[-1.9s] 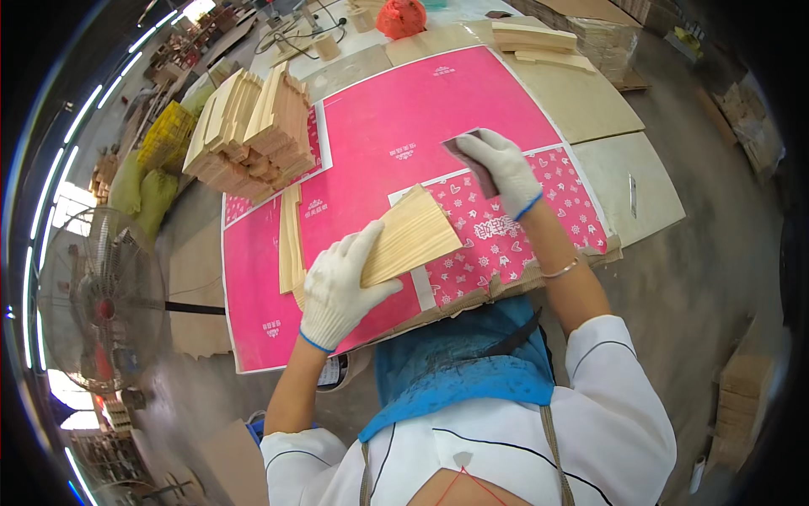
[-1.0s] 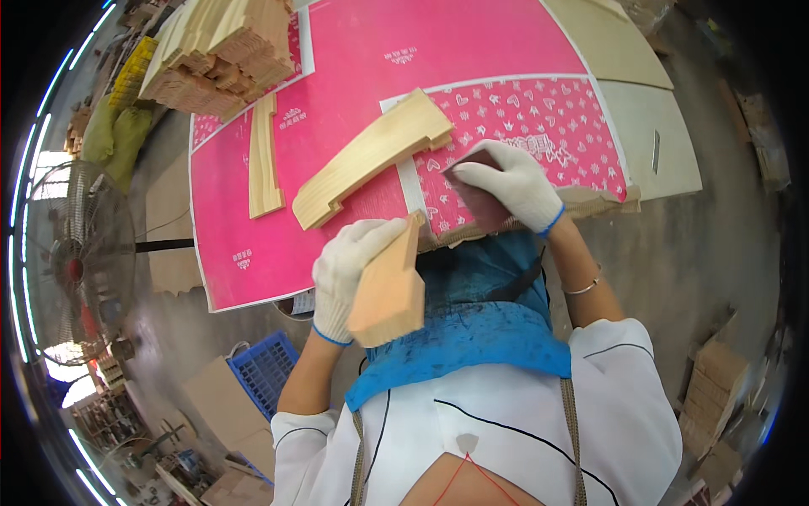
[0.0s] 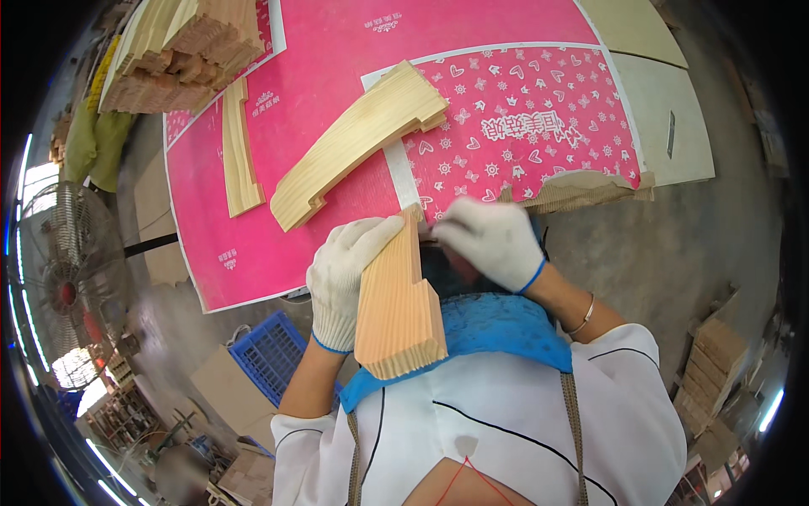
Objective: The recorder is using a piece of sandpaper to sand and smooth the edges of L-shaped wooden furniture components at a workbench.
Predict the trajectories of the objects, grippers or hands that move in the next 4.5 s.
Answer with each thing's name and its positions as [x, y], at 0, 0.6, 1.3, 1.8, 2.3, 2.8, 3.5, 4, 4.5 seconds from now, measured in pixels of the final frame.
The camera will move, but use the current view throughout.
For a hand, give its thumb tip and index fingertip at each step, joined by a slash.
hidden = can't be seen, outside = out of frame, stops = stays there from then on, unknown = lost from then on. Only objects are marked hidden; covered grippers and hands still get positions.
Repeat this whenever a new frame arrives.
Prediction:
dark red sandpaper: [458, 257] [436, 219] [452, 239] [449, 232] [421, 214] [437, 207] [446, 136] [463, 133] [401, 222]
notched pale wooden piece: [398, 301] [408, 306] [409, 304] [319, 186] [306, 179] [266, 192] [259, 181] [256, 179] [248, 191]
left hand: [398, 264]/[399, 219] [401, 265]/[400, 221] [401, 263]/[398, 220] [378, 224]/[365, 210] [365, 208]/[357, 200] [334, 208]/[330, 200] [335, 196]/[332, 189] [319, 189]/[321, 176] [307, 195]/[311, 178]
right hand: [438, 238]/[449, 230] [422, 190]/[432, 185] [438, 214]/[445, 209] [438, 207]/[446, 200] [404, 193]/[420, 184] [425, 166]/[424, 160] [437, 89]/[438, 84] [447, 90]/[442, 88] [376, 195]/[368, 175]

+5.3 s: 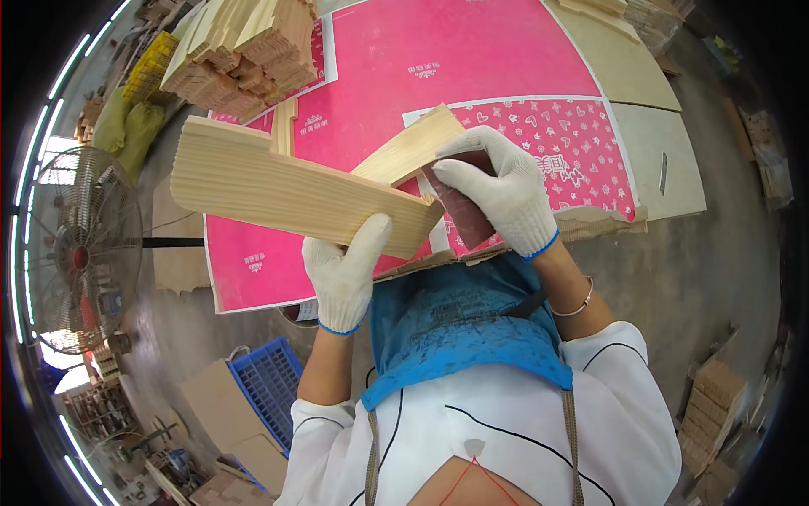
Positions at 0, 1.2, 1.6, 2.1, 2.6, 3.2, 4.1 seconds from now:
dark red sandpaper: [463, 205] [443, 214] [482, 156] [453, 131] [524, 141] [496, 150] [521, 124]
notched pale wooden piece: [303, 196] [318, 168] [341, 157] [415, 196] [412, 162] [417, 152] [417, 138]
left hand: [379, 218]/[374, 202] [320, 167]/[334, 154] [349, 162]/[357, 144] [394, 198]/[405, 165] [396, 158]/[389, 129] [410, 183]/[392, 131] [396, 170]/[388, 131]
right hand: [446, 162]/[443, 154] [425, 181]/[433, 162] [469, 118]/[474, 112] [437, 113]/[442, 105] [513, 110]/[511, 110] [476, 116]/[488, 119] [513, 92]/[515, 102]

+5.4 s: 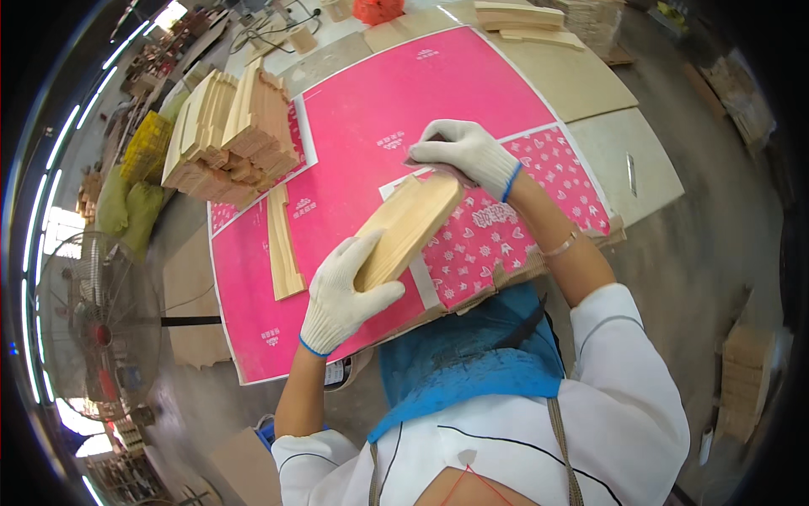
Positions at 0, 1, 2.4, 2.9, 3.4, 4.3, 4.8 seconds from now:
dark red sandpaper: [436, 167] [442, 276] [447, 201] [491, 194] [448, 188] [376, 227] [367, 262]
notched pale wooden piece: [404, 230] [407, 307] [394, 301] [254, 255] [286, 237] [292, 249] [256, 276]
notched pale wooden piece: [283, 243] [283, 243] [283, 243] [283, 243] [283, 243] [292, 264] [274, 295]
left hand: [398, 290]/[377, 237] [383, 296]/[420, 280] [376, 304]/[406, 298] [248, 252]/[250, 240] [303, 234]/[263, 226] [309, 257]/[275, 247] [285, 277]/[266, 273]
right hand: [416, 152]/[421, 158] [430, 265]/[435, 257] [435, 164]/[435, 160] [482, 169]/[480, 168] [434, 161]/[434, 159] [355, 203]/[356, 199] [347, 250]/[349, 239]

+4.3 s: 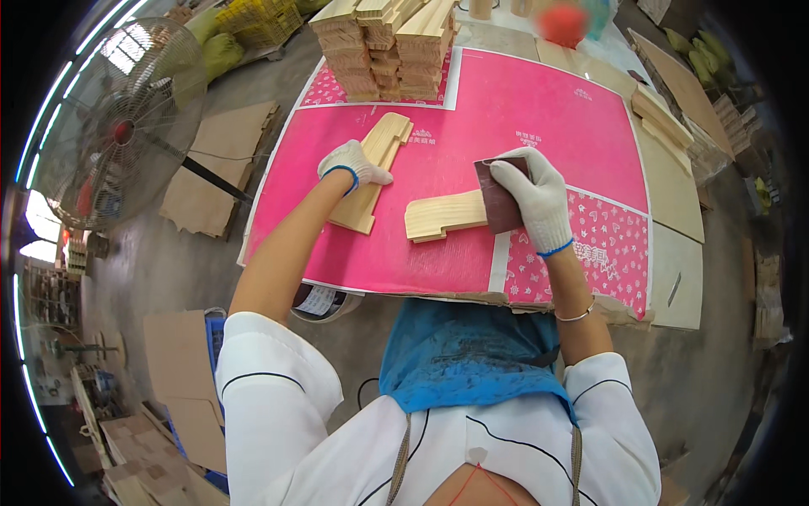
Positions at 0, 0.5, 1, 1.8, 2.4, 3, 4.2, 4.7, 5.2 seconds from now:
dark red sandpaper: [501, 197] [476, 221] [385, 289] [433, 299] [499, 292] [499, 297] [522, 271] [522, 269] [555, 249]
notched pale wooden piece: [372, 167] [333, 168] [300, 213] [375, 184] [431, 206] [451, 205] [326, 179] [325, 184] [348, 144]
notched pale wooden piece: [375, 180] [353, 194] [317, 213] [330, 180] [373, 168] stops
left hand: [387, 184]/[354, 156] [365, 186]/[340, 171] [331, 220]/[290, 206] [348, 198]/[344, 180] [465, 273]/[453, 264] [480, 298]/[477, 279] [341, 194]/[303, 170] [348, 198]/[303, 173] [361, 164]/[327, 125]
right hand: [500, 166]/[497, 163] [470, 200]/[468, 191] [375, 281]/[381, 248] [426, 284]/[420, 269] [497, 269]/[494, 265] [498, 267]/[496, 264] [521, 248]/[516, 246] [518, 247]/[514, 245] [559, 226]/[551, 221]

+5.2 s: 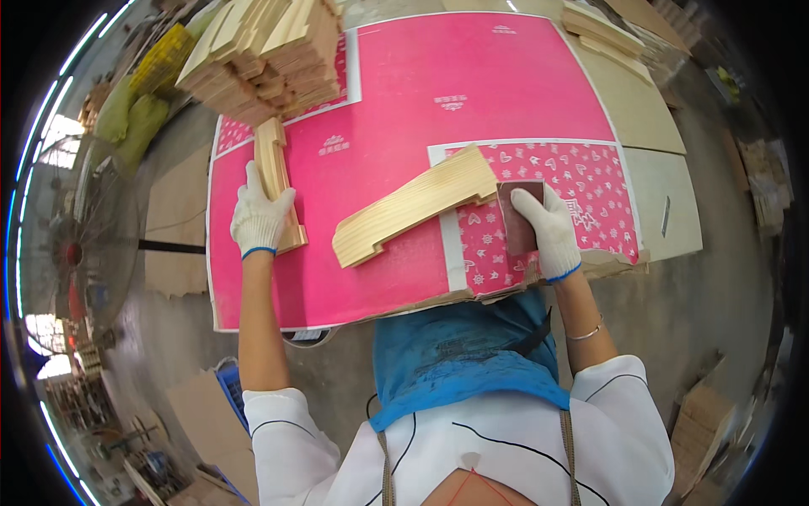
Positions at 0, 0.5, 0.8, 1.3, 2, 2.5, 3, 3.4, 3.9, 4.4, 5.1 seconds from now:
dark red sandpaper: [518, 219] [532, 190] [501, 178] [504, 190] [546, 197] [483, 165] [526, 201] [492, 142] [501, 173] [494, 200] [516, 205]
notched pale wooden piece: [415, 202] [439, 191] [443, 193] [443, 192] [443, 174] [438, 188] [435, 177] [466, 233] [442, 225] [441, 224] [403, 301]
left hand: [291, 193]/[246, 165] [441, 222]/[423, 165] [452, 220]/[434, 163] [448, 216]/[432, 162] [432, 183]/[428, 154] [445, 212]/[419, 163] [445, 206]/[413, 157] [454, 269]/[433, 198] [447, 281]/[436, 235] [423, 282]/[430, 218] [440, 278]/[441, 241]
right hand: [515, 193]/[506, 188] [532, 164]/[524, 163] [505, 146]/[498, 149] [503, 154]/[497, 160] [550, 173]/[539, 174] [489, 136]/[486, 141] [533, 172]/[526, 173] [489, 131]/[481, 133] [492, 165]/[499, 150] [483, 162]/[475, 156] [510, 172]/[498, 171]

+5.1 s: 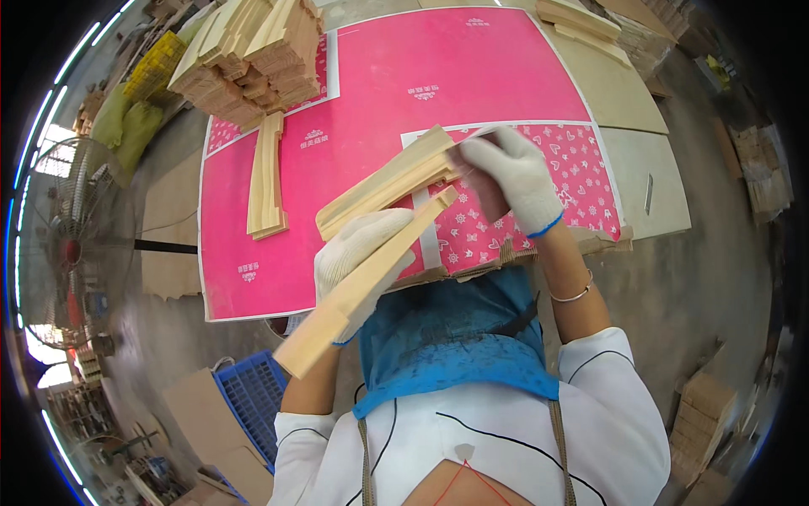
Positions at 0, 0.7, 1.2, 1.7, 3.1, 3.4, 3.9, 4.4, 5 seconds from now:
dark red sandpaper: [480, 181] [434, 239] [438, 249] [458, 237] [486, 160] [512, 153] [462, 124] [468, 164] [490, 201]
notched pale wooden piece: [369, 276] [379, 275] [361, 227] [391, 215] [411, 172] [422, 161] [414, 163] [410, 142] [412, 295]
left hand: [406, 254]/[403, 217] [397, 274]/[406, 253] [391, 262]/[397, 240] [395, 226]/[378, 185] [409, 205]/[396, 157] [407, 196]/[401, 156] [414, 196]/[397, 149] [406, 184]/[382, 141] [394, 263]/[442, 284]
right hand: [470, 148]/[461, 149] [420, 214]/[429, 207] [430, 226]/[438, 224] [451, 203]/[448, 197] [475, 133]/[483, 139] [513, 127]/[506, 129] [463, 100]/[464, 109] [465, 144]/[468, 137] [489, 173]/[489, 171]

